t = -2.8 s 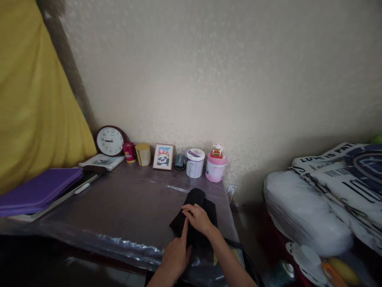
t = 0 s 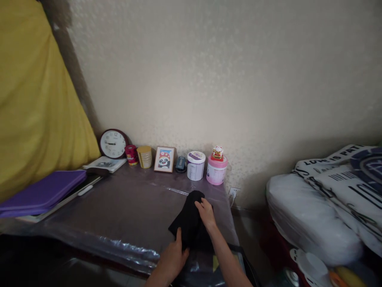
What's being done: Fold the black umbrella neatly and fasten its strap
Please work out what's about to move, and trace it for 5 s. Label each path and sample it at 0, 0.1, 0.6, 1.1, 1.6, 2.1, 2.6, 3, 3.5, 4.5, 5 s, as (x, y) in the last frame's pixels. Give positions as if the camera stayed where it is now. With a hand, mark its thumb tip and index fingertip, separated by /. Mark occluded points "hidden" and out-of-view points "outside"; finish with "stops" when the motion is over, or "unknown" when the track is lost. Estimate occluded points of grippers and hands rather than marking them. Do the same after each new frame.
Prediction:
right hand: (197, 202)/(197, 198) (194, 202)/(195, 197) (189, 203)/(190, 199) (186, 208)/(184, 204) (184, 228)/(178, 225) (188, 200)/(184, 200) (195, 200)/(193, 197) (198, 204)/(194, 201) (212, 214)/(210, 212) (203, 209)/(202, 211) (198, 201)/(198, 203)

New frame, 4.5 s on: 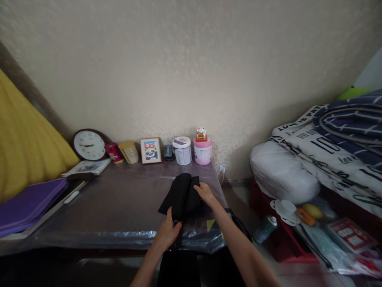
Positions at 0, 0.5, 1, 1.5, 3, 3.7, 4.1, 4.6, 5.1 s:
right hand: (195, 186)/(194, 188) (189, 181)/(189, 182) (181, 182)/(183, 181) (178, 186)/(181, 182) (186, 183)/(182, 179) (198, 180)/(195, 177) (198, 191)/(198, 188) (198, 185)/(198, 192) (198, 186)/(200, 192)

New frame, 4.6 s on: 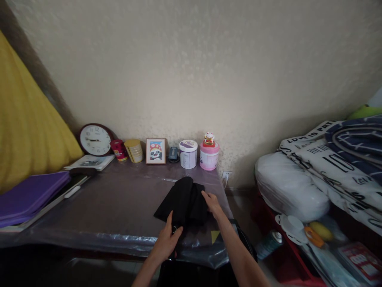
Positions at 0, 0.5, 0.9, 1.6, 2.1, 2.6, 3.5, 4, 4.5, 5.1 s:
black folding umbrella: (183, 204) (181, 204) (182, 205) (182, 208) (182, 209) (183, 206) (184, 208) (184, 206) (189, 206) (194, 213)
left hand: (181, 225)/(172, 211) (178, 224)/(168, 211) (179, 227)/(170, 210) (182, 232)/(174, 212) (182, 234)/(175, 210) (181, 233)/(175, 213) (184, 234)/(177, 213) unknown
right hand: (203, 192)/(202, 199) (203, 193)/(205, 200) (194, 185)/(194, 190) (185, 187)/(188, 182) (182, 190)/(185, 184) (184, 203)/(180, 197) (184, 196)/(195, 188) (186, 195)/(196, 190) (188, 197)/(201, 193) (194, 198)/(201, 192)

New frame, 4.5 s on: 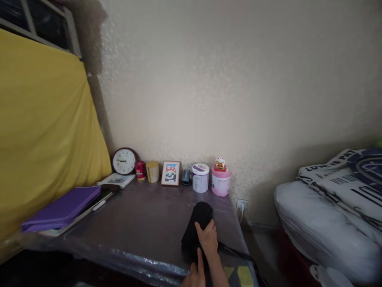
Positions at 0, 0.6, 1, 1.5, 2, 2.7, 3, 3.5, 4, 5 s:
black folding umbrella: (199, 233) (204, 241) (209, 239) (207, 234) (208, 235) (211, 239) (212, 241) (213, 245) (212, 246) (209, 243)
left hand: (197, 273)/(201, 250) (212, 283)/(203, 266) (222, 284)/outside (214, 285)/(209, 263) (218, 280)/(212, 265) (216, 281)/(213, 270) (221, 286)/outside outside/(214, 269) outside/(209, 269) (213, 285)/(202, 258)
right hand: (199, 222)/(212, 220) (205, 224)/(212, 218) (211, 222)/(211, 217) (209, 220)/(214, 214) (207, 221)/(215, 213) (209, 222)/(214, 217) (213, 223)/(212, 221) (213, 223)/(213, 220) (211, 224)/(215, 222) (207, 226)/(211, 222)

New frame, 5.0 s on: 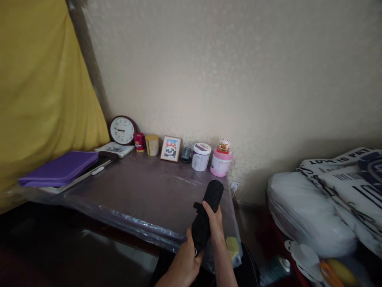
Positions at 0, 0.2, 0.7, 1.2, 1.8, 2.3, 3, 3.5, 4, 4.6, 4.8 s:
black folding umbrella: (205, 217) (205, 217) (203, 213) stops
left hand: (205, 250)/(196, 228) (207, 251)/(203, 231) (195, 239)/(193, 218) (191, 240)/(188, 215) (191, 236)/(190, 209) (191, 234)/(191, 212) (191, 236)/(193, 213) (189, 241)/(191, 215) (185, 247)/(192, 218) (185, 239)/(190, 214) (186, 239)/(189, 215)
right hand: (205, 203)/(208, 199) (208, 202)/(207, 200) (204, 202)/(219, 196) (201, 204)/(201, 201) (203, 205)/(201, 203) (203, 213)/(197, 213) (199, 204)/(195, 204) (201, 202)/(197, 204) (218, 207)/(215, 204) (200, 208)/(195, 201) (200, 206)/(197, 202)

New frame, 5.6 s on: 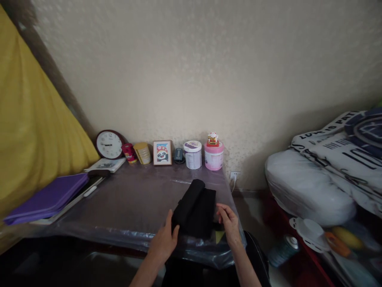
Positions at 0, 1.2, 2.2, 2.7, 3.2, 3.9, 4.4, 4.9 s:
black folding umbrella: (192, 209) (196, 210) (190, 189) (198, 200) (189, 203) (194, 208) (201, 207) (205, 207)
left hand: (175, 225)/(170, 211) (175, 225)/(175, 210) (175, 219)/(168, 232) (182, 222)/(178, 234) (189, 226)/(186, 232) (192, 235)/(188, 221) (196, 233)/(189, 217) (194, 238)/(190, 217)

